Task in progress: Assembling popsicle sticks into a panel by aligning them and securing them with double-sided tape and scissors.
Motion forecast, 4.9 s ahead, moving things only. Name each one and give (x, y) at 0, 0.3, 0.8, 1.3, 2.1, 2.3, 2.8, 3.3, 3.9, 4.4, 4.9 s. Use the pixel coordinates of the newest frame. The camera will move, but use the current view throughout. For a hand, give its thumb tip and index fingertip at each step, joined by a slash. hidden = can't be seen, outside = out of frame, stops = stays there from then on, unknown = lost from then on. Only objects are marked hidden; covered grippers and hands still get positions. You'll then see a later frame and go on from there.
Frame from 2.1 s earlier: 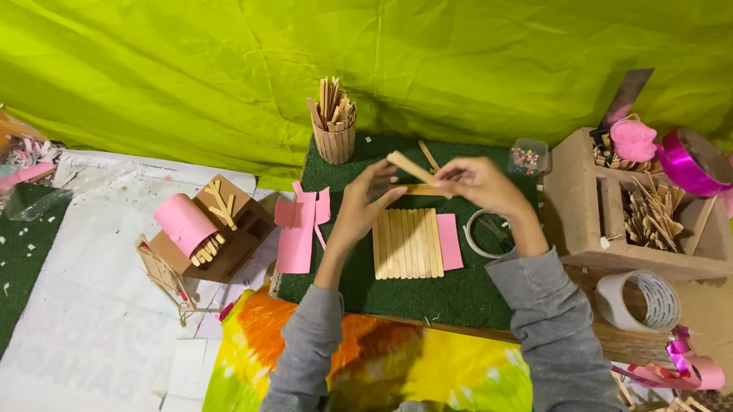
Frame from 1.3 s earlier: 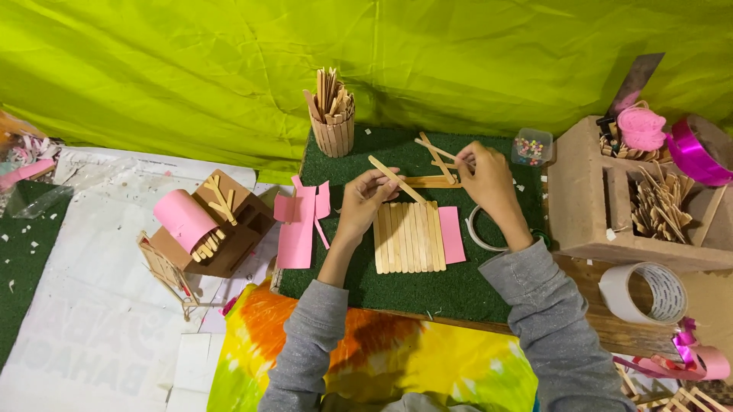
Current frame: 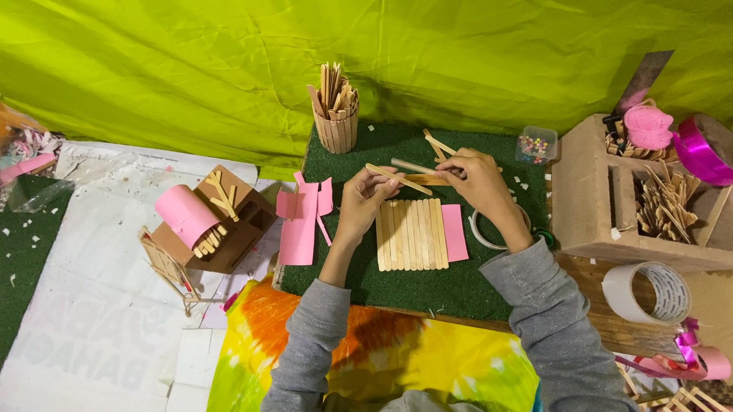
wooden popsicle stick (crosspiece): (400, 180) (407, 180) (414, 244) (407, 264) (416, 274) (415, 270) stops
left hand: (396, 180)/(394, 168) (393, 180)/(388, 169) (382, 244)/(383, 237) (379, 269)/(380, 259) (378, 283)/(384, 272) (380, 276)/(385, 271) (379, 274)/(380, 264) (379, 273)/(378, 265) (379, 271)/(378, 267) (381, 270)/(375, 263) (408, 266)/(379, 221)
right hand: (442, 175)/(442, 170) (421, 197)/(419, 185) (450, 245)/(443, 240) (442, 267)/(435, 258) (447, 281)/(448, 266) (452, 273)/(445, 268) (450, 273)/(449, 262) (451, 270)/(441, 263) (452, 267)/(443, 264) (447, 268)/(441, 263) (431, 260)/(440, 231)

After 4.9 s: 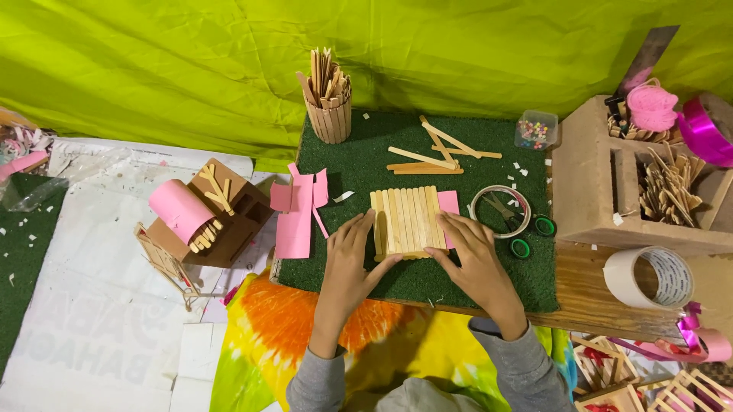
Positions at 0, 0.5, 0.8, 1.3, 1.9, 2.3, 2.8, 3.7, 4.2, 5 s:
wooden popsicle stick (crosspiece): (411, 254) (410, 255) (409, 255) (410, 254) (413, 242) (408, 230) stops
thin white double-sided tape roll: (499, 212) (499, 212) (499, 212) (499, 212) (499, 212) (500, 211) (440, 262) (418, 273) (418, 278) (423, 270)
left hand: (403, 255)/(373, 210) (405, 252)/(384, 217) (402, 261)/(381, 217) (375, 256)/(381, 257) (378, 247)/(386, 243) (375, 239)/(381, 233) (425, 275)/(424, 252) (413, 267)/(413, 257) (416, 267)/(415, 258) (429, 305)/(424, 250)
right hand: (427, 248)/(436, 218) (420, 247)/(423, 219) (426, 243)/(429, 221) (442, 253)/(442, 253) (444, 241)/(441, 237) (487, 234)/(489, 231) (439, 299)/(444, 289) (418, 292)/(424, 286) (417, 300)/(423, 300) (428, 299)/(419, 298)

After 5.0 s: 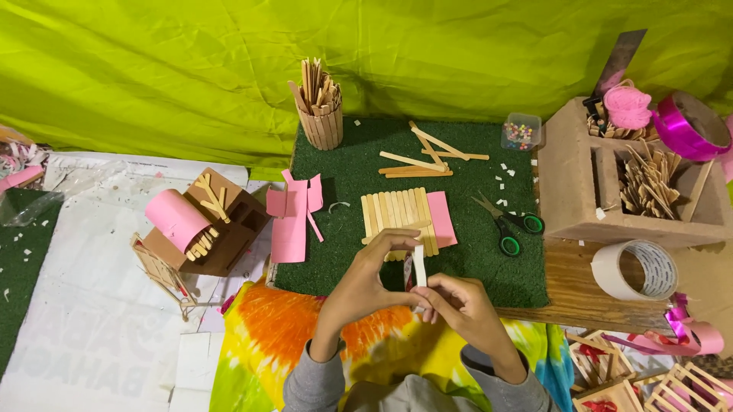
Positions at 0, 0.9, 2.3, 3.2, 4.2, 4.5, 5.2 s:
thin white double-sided tape roll: (417, 269) (419, 293) stops
scissors with green and black handles: (504, 221) (504, 221) (512, 225) (497, 255) (462, 280) stops
left hand: (423, 303)/(417, 249) (433, 326)/(419, 270) (422, 313)/(417, 261) (423, 315)/(421, 263) stops
right hand: (422, 297)/(414, 298) (427, 276)/(419, 288) (528, 249)/(535, 226) (499, 294)/(520, 256) (481, 300)/(478, 273) (483, 301)/(479, 275) (480, 301)/(478, 280)

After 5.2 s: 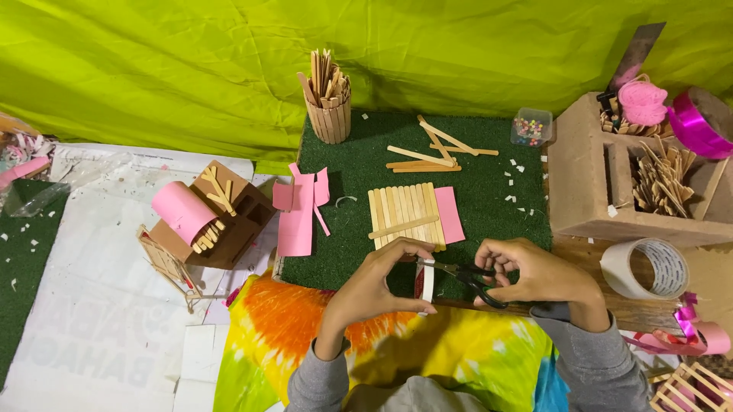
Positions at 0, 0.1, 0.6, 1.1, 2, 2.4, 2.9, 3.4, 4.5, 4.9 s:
scissors with green and black handles: (468, 276) (469, 276) (469, 275) (469, 276) (473, 279) (472, 282) (467, 282) (482, 269) (467, 278) (468, 278)
right hand: (485, 296)/(483, 275) (485, 297)/(484, 275) (485, 296)/(484, 275) (486, 293)/(484, 275) (491, 305)/(500, 279) (497, 307)/(500, 280) (495, 307)/(488, 269) (505, 306)/(507, 247) (484, 310)/(482, 276) (486, 296)/(487, 278)

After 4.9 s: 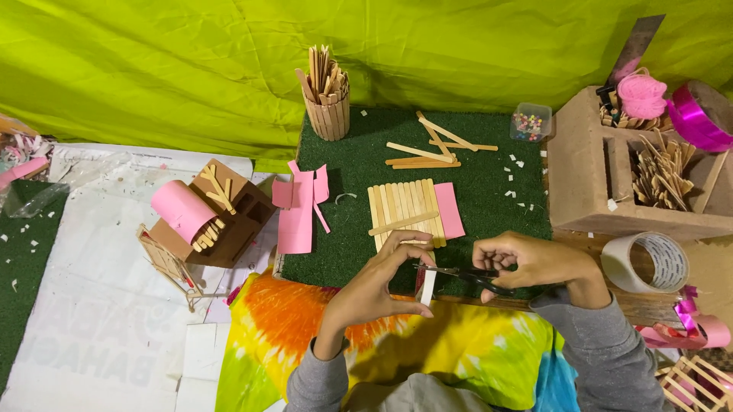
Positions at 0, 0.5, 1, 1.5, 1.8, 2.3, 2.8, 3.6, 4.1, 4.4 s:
wooden popsicle stick (crosspiece): (403, 223) (403, 223) (403, 223) (403, 223) (403, 223) (403, 223) (403, 223) (406, 223) (408, 225) (416, 241)
thin white double-sided tape roll: (426, 285) (426, 282) (424, 266) (442, 256) (512, 236) stops
scissors with green and black handles: (467, 275) (466, 253) (510, 227) stops
left hand: (432, 315)/(433, 262) (429, 318)/(425, 251) (433, 300)/(403, 217) (437, 293)/(403, 220) (388, 256)/(413, 236) (389, 272)/(433, 263) (422, 287)/(438, 260) (395, 235)/(389, 224) (397, 238)/(400, 234) (404, 253)/(406, 245)
right hand: (485, 293)/(486, 275) (487, 288)/(481, 236) (518, 255)/(535, 220) (458, 291)/(449, 276) (500, 263)/(499, 250) (443, 267)/(444, 259) (443, 264)/(448, 259) (436, 233)/(434, 232) (438, 232)/(438, 231) (423, 242)/(426, 243)

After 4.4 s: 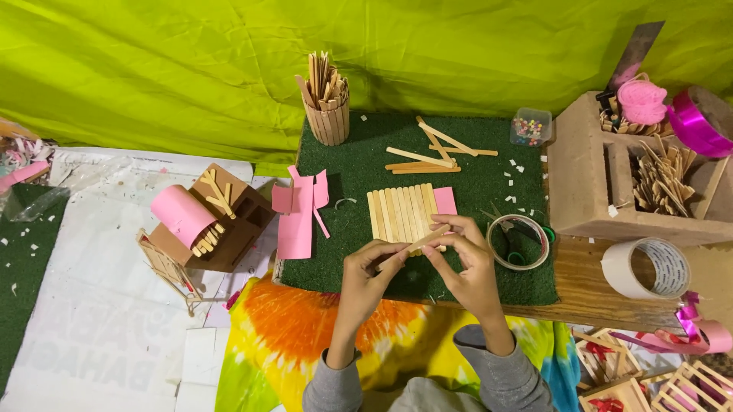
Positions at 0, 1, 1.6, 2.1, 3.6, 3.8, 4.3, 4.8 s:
wooden popsicle stick (crosspiece): (417, 245) (416, 247) (413, 245) (430, 227) (427, 215) (422, 217) (423, 219) (418, 211)
left hand: (404, 257)/(407, 249) (414, 253)/(415, 246) (415, 251)/(413, 238) (426, 215)/(423, 210) (420, 198)/(426, 187) (424, 206)/(422, 195) (420, 204)/(418, 200) (411, 194)/(407, 193)
right hand: (424, 246)/(427, 247) (417, 248)/(424, 252) (426, 245)/(433, 227) (432, 235)/(428, 231) (429, 210)/(427, 222) (424, 222)/(421, 225) (425, 221)/(423, 227) (426, 223)/(421, 214)

